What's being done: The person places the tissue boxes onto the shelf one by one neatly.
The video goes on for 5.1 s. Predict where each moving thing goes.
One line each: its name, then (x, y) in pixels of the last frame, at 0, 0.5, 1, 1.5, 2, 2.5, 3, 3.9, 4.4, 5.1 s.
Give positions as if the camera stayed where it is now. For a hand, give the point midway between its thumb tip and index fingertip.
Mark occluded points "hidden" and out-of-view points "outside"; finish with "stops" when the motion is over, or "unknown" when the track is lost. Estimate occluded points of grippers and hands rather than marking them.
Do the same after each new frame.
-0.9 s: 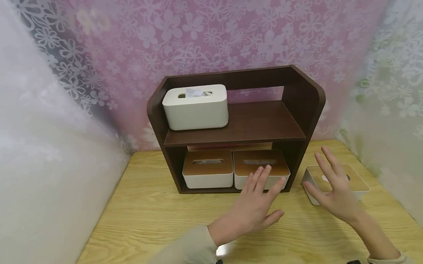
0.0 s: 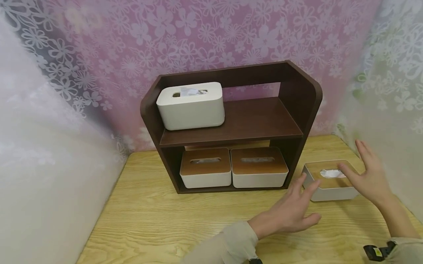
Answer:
white tissue box with light bamboo lid: (332, 180) (332, 180) (332, 180) (332, 176) (334, 180) (336, 180) (341, 178) (335, 177) (323, 174) (300, 165)
left hand: (323, 196) (318, 187) (316, 186) (320, 187) (322, 192) (323, 194) (325, 190) (311, 185) (296, 186) (272, 178)
right hand: (352, 153) (364, 163) (357, 171) (350, 174) (355, 178) (359, 180) (364, 180) (361, 185) (351, 183) (333, 171)

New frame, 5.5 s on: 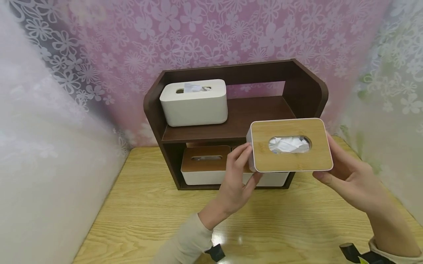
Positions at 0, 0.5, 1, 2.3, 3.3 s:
white tissue box with light bamboo lid: (289, 146) (276, 129) (272, 121) (267, 109) (265, 101)
left hand: (261, 160) (251, 141) (249, 129) (244, 117) (255, 120)
right hand: (322, 155) (309, 134) (305, 124) (296, 120) (286, 117)

